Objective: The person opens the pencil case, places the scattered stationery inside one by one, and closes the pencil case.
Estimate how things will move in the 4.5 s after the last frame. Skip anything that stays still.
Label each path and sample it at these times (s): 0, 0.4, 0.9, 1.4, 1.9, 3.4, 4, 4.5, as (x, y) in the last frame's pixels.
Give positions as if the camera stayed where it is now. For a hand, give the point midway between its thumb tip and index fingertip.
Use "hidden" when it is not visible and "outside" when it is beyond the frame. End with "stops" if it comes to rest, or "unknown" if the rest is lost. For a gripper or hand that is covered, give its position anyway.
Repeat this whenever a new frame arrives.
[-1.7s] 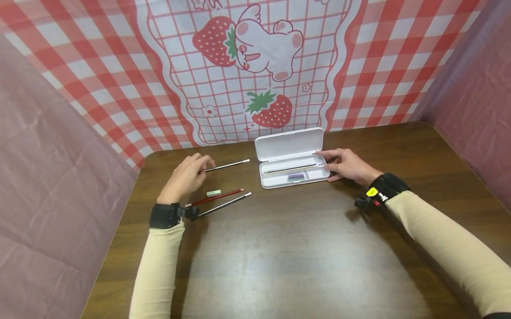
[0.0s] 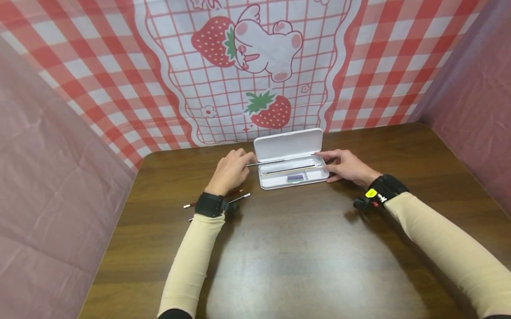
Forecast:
dark blue pencil with white end: (258, 163) (271, 163) (280, 163) (286, 165) (289, 166) stops
left hand: (255, 165) (264, 164) (274, 163) (281, 164) (285, 166) (288, 165) (293, 158) (292, 159)

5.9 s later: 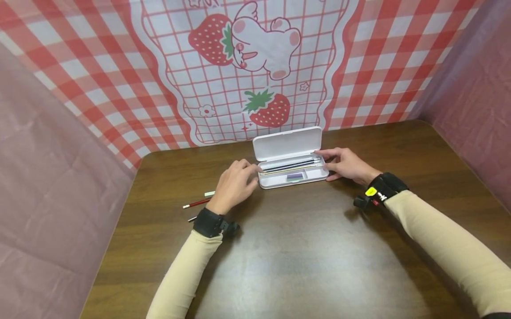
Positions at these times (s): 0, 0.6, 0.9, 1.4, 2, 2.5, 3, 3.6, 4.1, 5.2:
small pale green eraser: (210, 193) hidden hidden hidden (214, 192) (213, 193) (214, 192) (213, 190) (214, 188) (215, 182)
left hand: (263, 175) (247, 177) (239, 179) (222, 187) (226, 193) (226, 196) (223, 194) (223, 192) (222, 190) (225, 185)

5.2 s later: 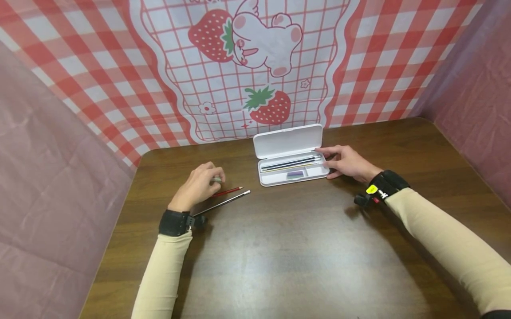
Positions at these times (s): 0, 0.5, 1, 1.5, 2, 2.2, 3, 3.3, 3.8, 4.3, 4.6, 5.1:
small pale green eraser: (216, 180) (218, 171) (224, 168) (236, 169) (249, 171) (255, 172) (274, 173) (277, 174) (278, 176) (279, 176) (278, 177) (274, 180)
left hand: (226, 183) (228, 174) (232, 171) (244, 172) (257, 173) (262, 174) (282, 176) (283, 177) (283, 177) (285, 177) (283, 175) (278, 170)

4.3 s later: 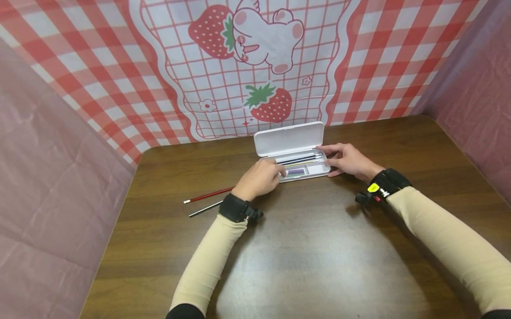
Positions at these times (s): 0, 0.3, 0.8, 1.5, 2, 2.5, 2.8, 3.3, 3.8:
left hand: (286, 175) (284, 173) (279, 168) (270, 171) (261, 171) (247, 175) (236, 176) (232, 181) (226, 189)

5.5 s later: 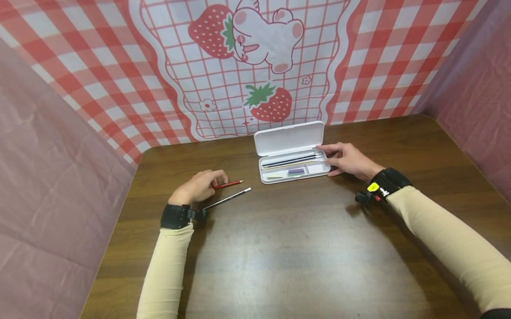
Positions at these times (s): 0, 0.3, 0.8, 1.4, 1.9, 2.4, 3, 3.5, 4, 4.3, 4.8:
red pencil: (216, 187) (216, 179) (216, 168) (221, 165) (225, 165) (237, 166) (253, 166) (265, 165) (273, 162) (278, 160) (284, 158)
left hand: (225, 186) (225, 180) (226, 169) (231, 166) (236, 165) (249, 167) (263, 165) (273, 163) (281, 160) (285, 160) (292, 158)

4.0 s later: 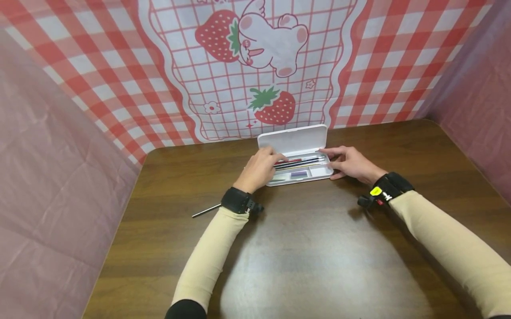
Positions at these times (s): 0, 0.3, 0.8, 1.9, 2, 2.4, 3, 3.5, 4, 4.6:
red pencil: (276, 164) (281, 162) (288, 161) (296, 166) stops
left hand: (284, 162) (288, 162) (295, 160) (302, 166) (303, 166) (303, 167) (309, 164) (311, 164) (308, 169) (301, 172)

